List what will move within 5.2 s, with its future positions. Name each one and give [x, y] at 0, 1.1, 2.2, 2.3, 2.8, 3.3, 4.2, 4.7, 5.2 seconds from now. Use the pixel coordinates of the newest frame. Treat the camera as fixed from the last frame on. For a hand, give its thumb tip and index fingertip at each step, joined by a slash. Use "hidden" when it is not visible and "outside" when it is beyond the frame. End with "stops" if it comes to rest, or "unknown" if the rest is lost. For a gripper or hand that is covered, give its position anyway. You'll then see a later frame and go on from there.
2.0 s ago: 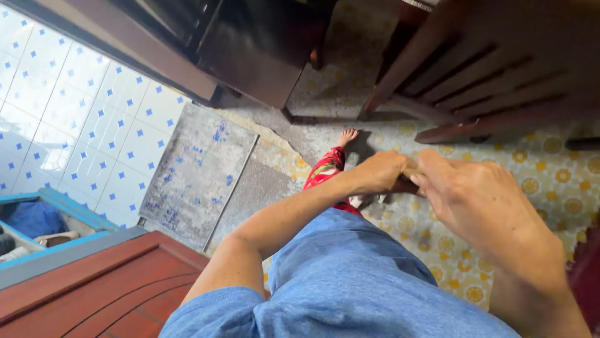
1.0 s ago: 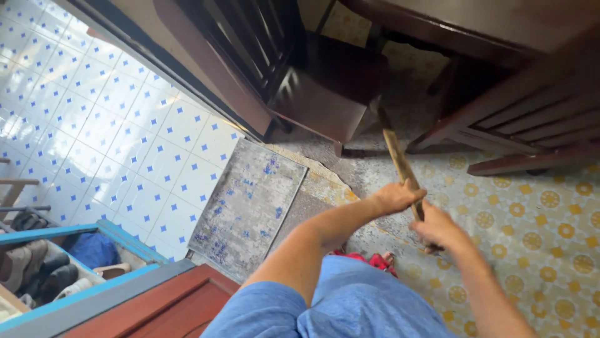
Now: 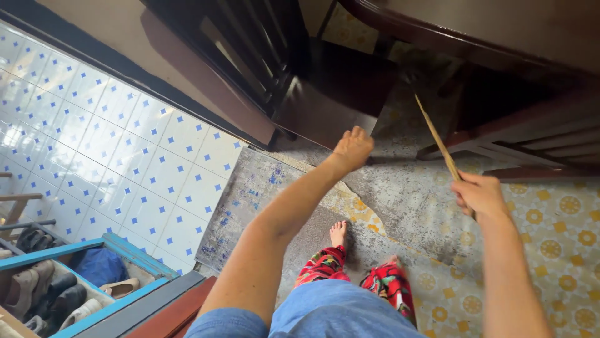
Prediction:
wooden-handled rag mop: [437, 139] [401, 95] [431, 122] [441, 119] [414, 94] [377, 102] [315, 116] [330, 110] [340, 69]
dark wooden slat-back chair: [291, 84] [280, 80] [309, 123] [306, 127] [306, 150] [302, 157] [288, 182] stops
left hand: [358, 150]/[362, 142] [212, 85]/[230, 73] [298, 179]/[297, 164] [301, 190]/[300, 175] [303, 221]/[301, 205] [315, 237]/[312, 222] [330, 220]/[336, 210] [341, 201]/[347, 184] [344, 138]/[350, 124]
right hand: [452, 187]/[452, 174] [416, 128]/[423, 121] [457, 152]/[458, 149] [476, 143]/[476, 140] [459, 84]/[463, 85] unknown

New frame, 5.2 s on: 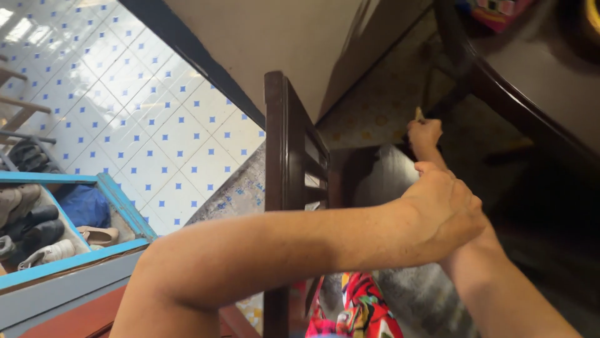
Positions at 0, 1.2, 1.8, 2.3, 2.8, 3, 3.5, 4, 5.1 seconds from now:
wooden-handled rag mop: [420, 113] [449, 99] [445, 165] [489, 188] [565, 244] [502, 257] [497, 227] [483, 215] [495, 223]
left hand: [438, 237]/[448, 219] [420, 198]/[421, 176] [390, 144]/[393, 136] [404, 147]/[407, 147] [394, 147]/[402, 146] [408, 155]/[412, 154] [461, 213]/[466, 210] [443, 254]/[448, 251] [448, 272]/[452, 268]
right hand: [412, 128]/[419, 134] [432, 118]/[435, 119] [497, 192]/[488, 181] [565, 220]/[565, 199] outside [527, 329]/[535, 313] [481, 263]/[489, 258] [473, 257]/[487, 243] [487, 281]/[497, 266]

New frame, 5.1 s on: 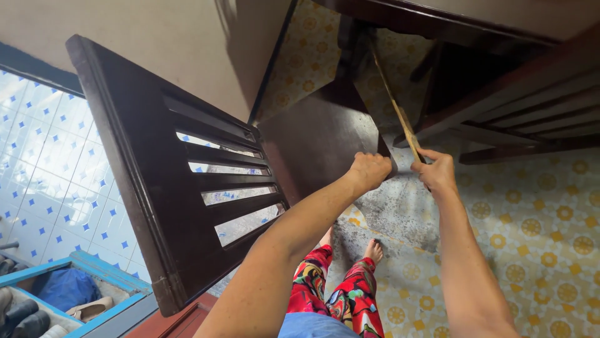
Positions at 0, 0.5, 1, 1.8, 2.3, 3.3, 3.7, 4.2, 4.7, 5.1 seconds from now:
wooden-handled rag mop: [397, 113] [440, 160] [549, 283] outside outside outside outside outside outside outside
dark wooden slat-back chair: [506, 108] [506, 108] [506, 108] [506, 108] [506, 108] [514, 126] [530, 146] [550, 178] [547, 213] [543, 224]
left hand: [377, 172]/[380, 168] [405, 207]/[412, 195] [580, 301]/[574, 280] outside outside outside outside outside outside outside
right hand: [413, 165]/[417, 148] [479, 241]/[474, 226] outside outside outside outside outside outside outside outside

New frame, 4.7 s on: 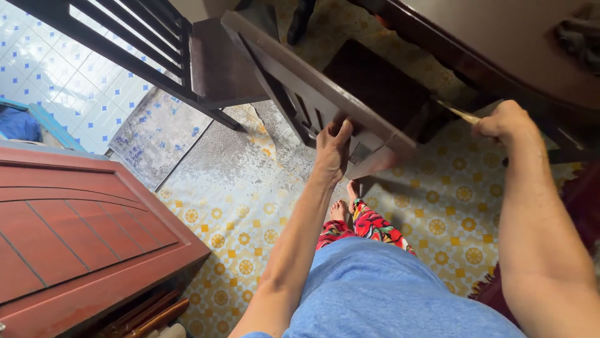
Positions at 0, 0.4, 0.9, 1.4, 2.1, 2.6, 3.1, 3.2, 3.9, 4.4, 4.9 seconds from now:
wooden-handled rag mop: [459, 114] [392, 56] [383, 43] [422, 85] [479, 127] [491, 215] [531, 251] [525, 248] [486, 224] [594, 192] outside
dark wooden slat-back chair: [333, 108] [326, 114] [316, 125] stops
left hand: [350, 123]/[353, 115] [339, 139]/[341, 128] [343, 179]/[334, 172] [409, 214]/[405, 195] [464, 216]/[457, 197] [513, 248]/[528, 231] [569, 307]/[573, 287] [560, 298]/[572, 285] [519, 266]/[515, 256] [572, 238]/[597, 228] outside
right hand: [476, 133]/[488, 134] [419, 83]/[421, 76] [409, 70]/[406, 64] [436, 116]/[442, 104] [500, 165]/[503, 156] [566, 290]/[553, 277] outside outside outside/[593, 304] [588, 272]/[597, 257] outside

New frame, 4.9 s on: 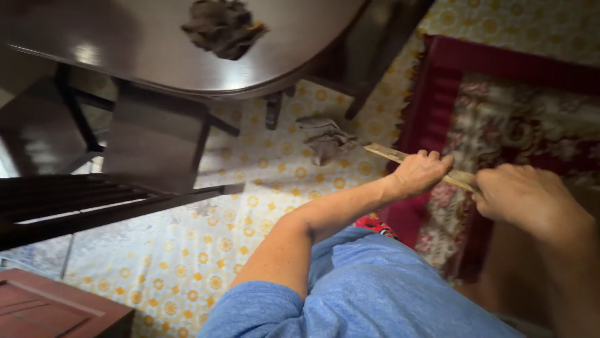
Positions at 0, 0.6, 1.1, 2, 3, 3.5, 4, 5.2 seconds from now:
wooden-handled rag mop: [389, 154] [451, 86] outside outside outside outside outside outside
dark wooden slat-back chair: [375, 47] [375, 47] [375, 47] [382, 27] [372, 58] [378, 47] [419, 56] [428, 96]
left hand: [438, 172]/[443, 163] [473, 119]/[487, 106] [515, 25]/[524, 15] outside outside outside outside outside
right hand: [484, 201]/[486, 200] [524, 129]/[520, 129] [567, 24]/[565, 21] outside outside outside outside outside

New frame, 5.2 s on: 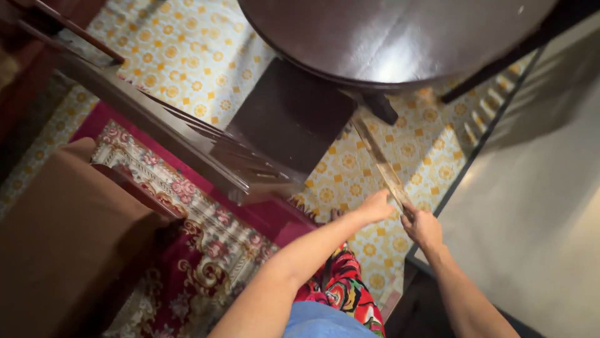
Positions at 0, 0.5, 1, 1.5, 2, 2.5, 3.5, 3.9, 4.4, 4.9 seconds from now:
wooden-handled rag mop: [384, 169] [413, 199] [457, 158] [482, 116] [487, 112] [506, 123] outside outside outside outside
left hand: [394, 207]/[392, 194] [441, 249]/[456, 240] [457, 207]/[471, 205] [486, 153]/[499, 146] [483, 143]/[496, 145] [501, 169]/[512, 171] [590, 113]/outside outside outside outside
right hand: [402, 217]/[405, 203] [461, 283]/[459, 278] [466, 234]/[469, 230] [515, 168]/[517, 159] [501, 153]/[505, 146] [519, 177]/[519, 169] [588, 117]/[590, 124] outside outside outside

